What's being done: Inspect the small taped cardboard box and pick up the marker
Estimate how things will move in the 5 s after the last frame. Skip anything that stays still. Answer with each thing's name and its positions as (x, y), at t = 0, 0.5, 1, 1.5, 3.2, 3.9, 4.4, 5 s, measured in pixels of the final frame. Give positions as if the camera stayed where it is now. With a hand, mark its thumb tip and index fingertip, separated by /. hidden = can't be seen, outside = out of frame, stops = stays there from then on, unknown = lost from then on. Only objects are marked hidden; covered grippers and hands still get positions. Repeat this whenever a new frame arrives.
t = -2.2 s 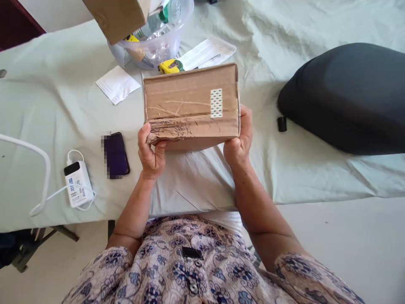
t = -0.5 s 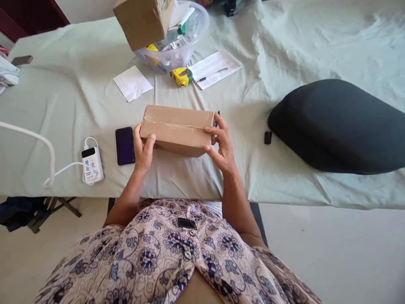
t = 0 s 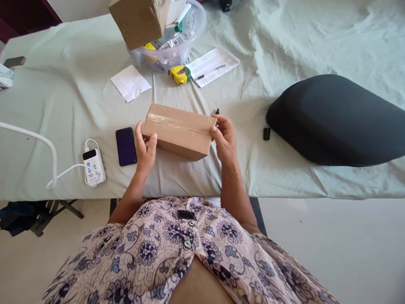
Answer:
small taped cardboard box with scribbles: (179, 132) (175, 132) (181, 120) (169, 120) (177, 122) (178, 123) (180, 128) (177, 136)
left hand: (154, 136)/(142, 122) (195, 163)/(186, 139) (184, 156)/(187, 138) (158, 152)/(159, 136) (170, 151)/(145, 136) (180, 160)/(145, 133) (177, 165)/(146, 135) (156, 162)/(142, 133)
right hand: (210, 129)/(209, 117) (200, 139)/(207, 133) (208, 141)/(206, 140) (195, 150)/(194, 147) (185, 157)/(184, 145) (178, 162)/(181, 146) (179, 150)/(192, 131) (210, 129)/(206, 131)

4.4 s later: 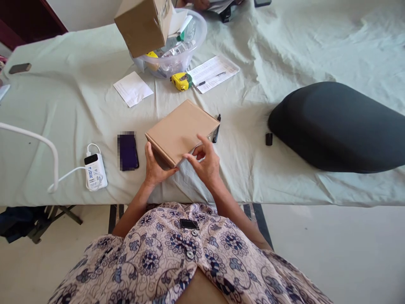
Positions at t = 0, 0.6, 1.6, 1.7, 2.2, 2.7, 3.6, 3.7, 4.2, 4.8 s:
small taped cardboard box with scribbles: (182, 133) (179, 141) (186, 137) (184, 133) (184, 132) (183, 128) (183, 129) (185, 128) (185, 128) (182, 131)
left hand: (179, 170)/(148, 140) (158, 167)/(145, 137) (169, 153)/(137, 136) (176, 155)/(142, 136) (177, 147)/(148, 133) (159, 142)/(154, 139) (174, 153)/(150, 142) (176, 153)/(150, 142) (184, 153)/(150, 140) (160, 147)/(149, 138)
right hand: (182, 155)/(194, 136) (213, 135)/(209, 136) (189, 156)/(224, 134) (186, 158)/(223, 133) (191, 150)/(217, 129) (206, 148)/(206, 147) (198, 154)/(209, 151) (197, 154)/(211, 151) (190, 153)/(211, 150) (213, 150)/(213, 150)

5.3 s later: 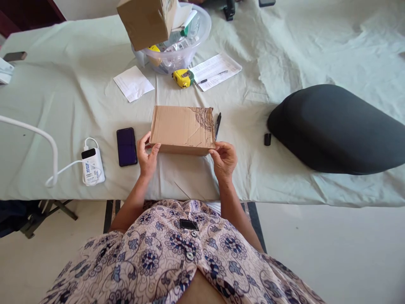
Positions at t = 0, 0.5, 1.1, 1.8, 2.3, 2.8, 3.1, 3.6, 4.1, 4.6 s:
small taped cardboard box with scribbles: (182, 130) (182, 128) (180, 128) (177, 121) (179, 120) (180, 122) (180, 122) (175, 118) (179, 117) (176, 117)
left hand: (158, 144)/(149, 134) (158, 148)/(152, 146) (163, 147)/(149, 139) (181, 152)/(178, 138) (178, 153)/(179, 139) (166, 151)/(167, 138) (167, 150)/(165, 138) (162, 150)/(154, 138) (163, 148)/(153, 136) (160, 148)/(149, 134)
right hand: (208, 149)/(214, 144) (204, 153)/(206, 155) (195, 159)/(196, 161) (189, 156)/(186, 156) (180, 146)/(188, 138) (200, 141)/(200, 135) (196, 147)/(199, 136) (199, 148)/(199, 140) (181, 154)/(207, 131) (174, 157)/(203, 130)

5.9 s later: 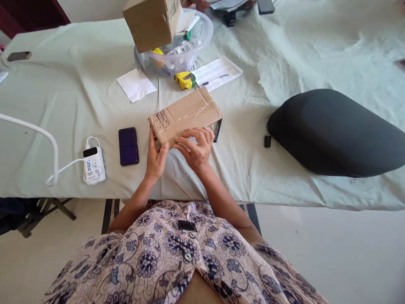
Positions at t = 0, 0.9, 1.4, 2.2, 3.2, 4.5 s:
small taped cardboard box with scribbles: (185, 117) (177, 118) (186, 113) (187, 112) (180, 116) (183, 114)
left hand: (166, 143)/(155, 125) (147, 140)/(149, 126) (148, 137)/(148, 129) (181, 128)/(179, 105) (161, 128)/(155, 112) (189, 134)/(166, 112)
right hand: (174, 143)/(174, 138) (211, 127)/(208, 127) (216, 129)/(215, 128) (208, 132)/(207, 130) (201, 132)/(200, 130) (195, 136)/(206, 120)

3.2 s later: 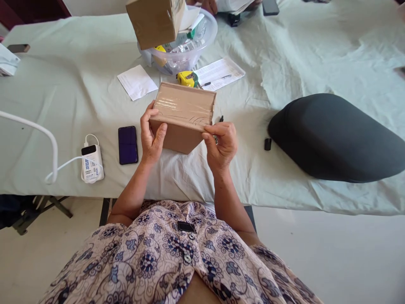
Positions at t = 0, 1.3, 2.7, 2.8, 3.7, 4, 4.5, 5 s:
small taped cardboard box with scribbles: (182, 117) (185, 114) (196, 112) (196, 113) (188, 111) stops
left hand: (163, 128)/(157, 112) (190, 135)/(168, 111) (189, 144)/(181, 114) (187, 141)/(182, 116) (183, 135)/(172, 107) (199, 145)/(168, 105) (187, 140)/(172, 102) (178, 138)/(166, 98)
right hand: (203, 133)/(203, 131) (197, 137)/(208, 120) (190, 145)/(186, 132) (192, 140)/(188, 129) (194, 136)/(200, 126) (186, 139)/(193, 129) (188, 128)/(194, 117) (219, 114)/(219, 104)

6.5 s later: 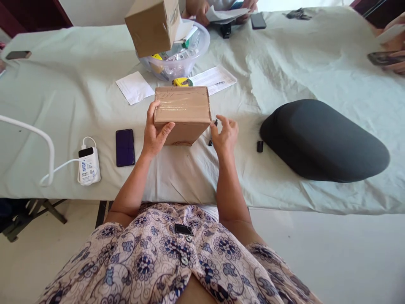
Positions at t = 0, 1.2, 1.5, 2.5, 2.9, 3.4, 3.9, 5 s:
black marker: (213, 135) (220, 153) (222, 139) (215, 141) (215, 142) stops
smartphone with dark purple screen: (125, 147) (125, 147) (125, 147) (125, 147) (131, 148) (135, 151) (163, 161) (156, 146)
left hand: (171, 128)/(159, 103) (170, 128)/(157, 102) (171, 129)/(157, 102) (122, 143)/(116, 146) (122, 146)/(122, 147) (127, 146)/(125, 146) (150, 160)/(146, 157) (145, 147)/(139, 143)
right hand: (210, 123)/(213, 117) (205, 142)/(203, 145) (212, 133)/(209, 129) (201, 147)/(213, 134) (212, 142)/(219, 135) (233, 143)/(233, 140) (198, 179)/(187, 163) (206, 168)/(203, 158)

